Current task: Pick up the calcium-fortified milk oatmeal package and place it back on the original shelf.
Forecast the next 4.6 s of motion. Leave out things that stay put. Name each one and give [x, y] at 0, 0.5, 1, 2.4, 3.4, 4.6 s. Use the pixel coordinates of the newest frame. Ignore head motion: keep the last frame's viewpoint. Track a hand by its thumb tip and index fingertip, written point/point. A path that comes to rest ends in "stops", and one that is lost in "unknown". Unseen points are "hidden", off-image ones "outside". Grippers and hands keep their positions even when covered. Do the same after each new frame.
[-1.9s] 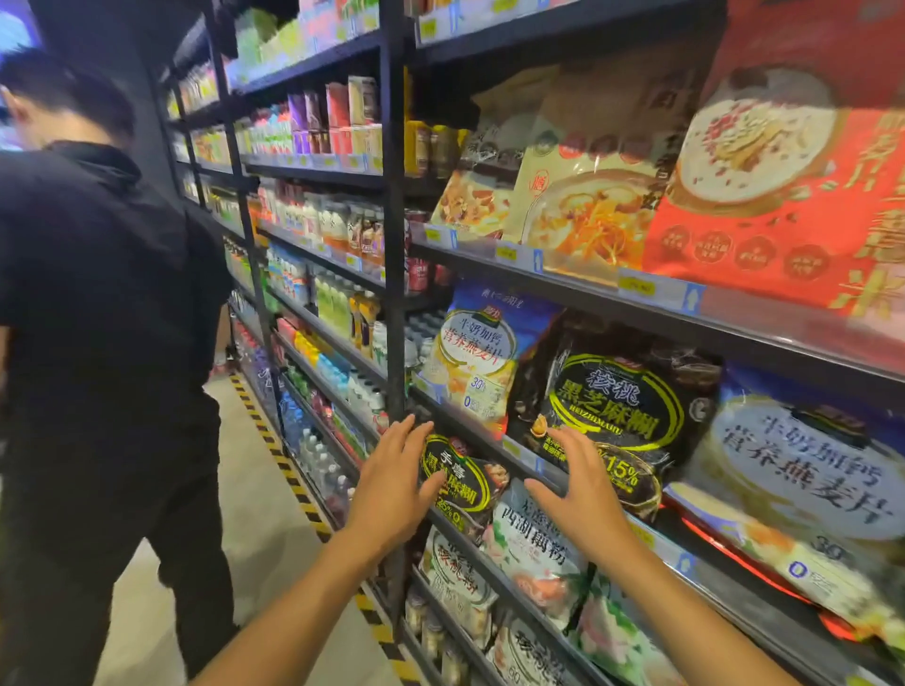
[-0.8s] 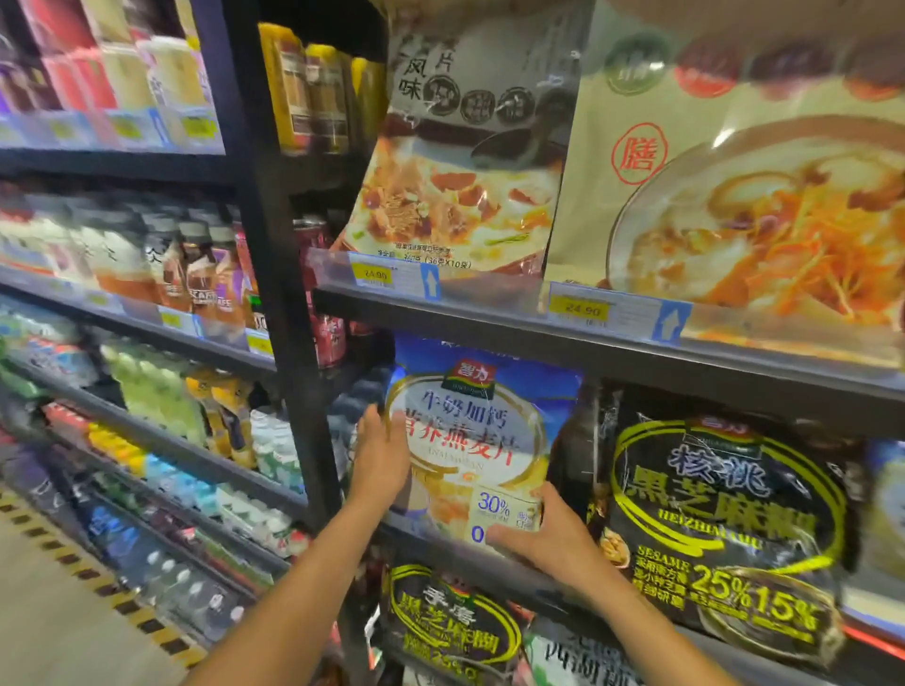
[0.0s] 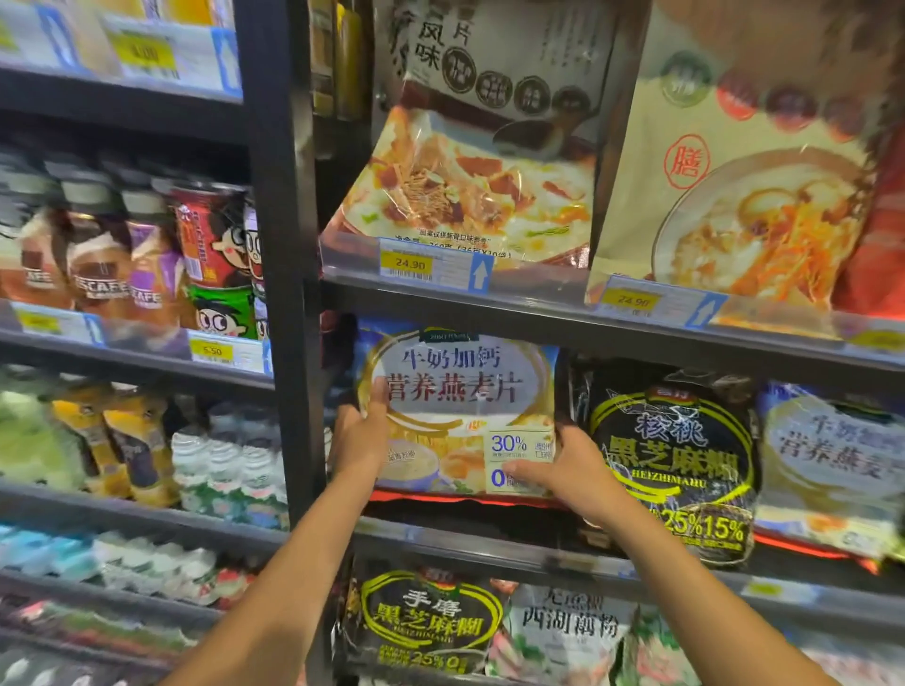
blue calcium milk oatmeal bag: [457, 400] [486, 429] [523, 569] outside [879, 476] outside
left hand: [380, 373]/[368, 407] [411, 392]/[419, 414] [458, 573]/[463, 562] outside [865, 486]/[793, 499] [871, 548]/[792, 475]
right hand: [503, 474]/[521, 451] [546, 483]/[551, 451] outside/[609, 629] outside outside outside

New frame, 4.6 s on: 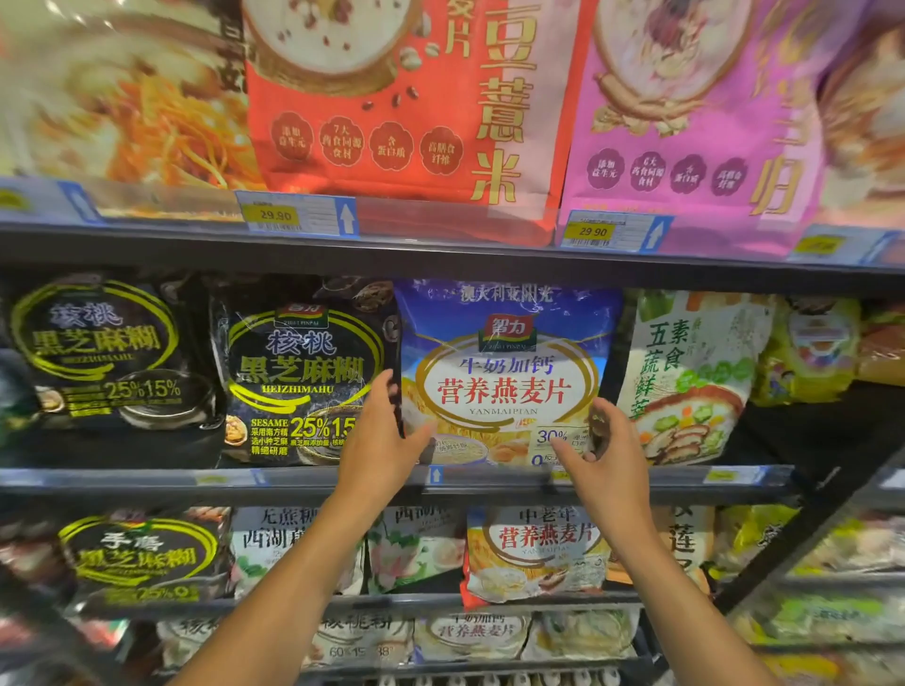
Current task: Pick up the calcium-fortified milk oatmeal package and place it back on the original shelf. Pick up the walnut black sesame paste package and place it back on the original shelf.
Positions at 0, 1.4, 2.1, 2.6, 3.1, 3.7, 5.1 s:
blue calcium milk oatmeal bag: [503, 385] [530, 389] stops
black walnut sesame paste bag: [303, 372] [298, 371] [255, 362] [234, 467] [262, 645] [164, 614] [68, 370]
left hand: [434, 422]/[383, 368] [251, 392]/[242, 410] [197, 357]/[201, 369] [144, 479]/[174, 461] [181, 680]/[224, 649] [55, 641]/[107, 605] outside
right hand: [552, 438]/[592, 400] [352, 431]/[383, 401] [341, 387]/[360, 380] [308, 483]/[326, 484] [318, 631]/[347, 585] [240, 608]/[276, 556] [113, 404]/[129, 390]

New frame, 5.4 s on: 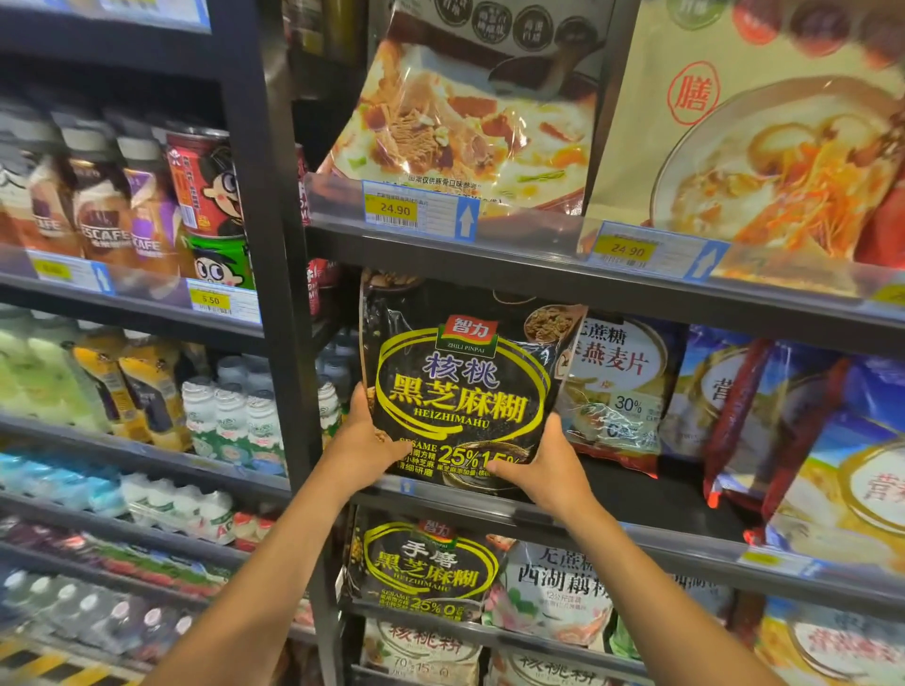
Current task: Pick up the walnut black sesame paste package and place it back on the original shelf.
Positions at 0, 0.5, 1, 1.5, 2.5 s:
black walnut sesame paste bag: [461, 392] [453, 389] [454, 380] [447, 376] [443, 383]
left hand: [411, 444]/[369, 380] [412, 446]/[362, 377] [411, 433]/[381, 376] [423, 399]/[380, 380] [413, 407]/[373, 384]
right hand: [486, 463]/[521, 431] [471, 469]/[517, 434] [464, 455]/[512, 439] [469, 445]/[490, 439] [456, 456]/[484, 419]

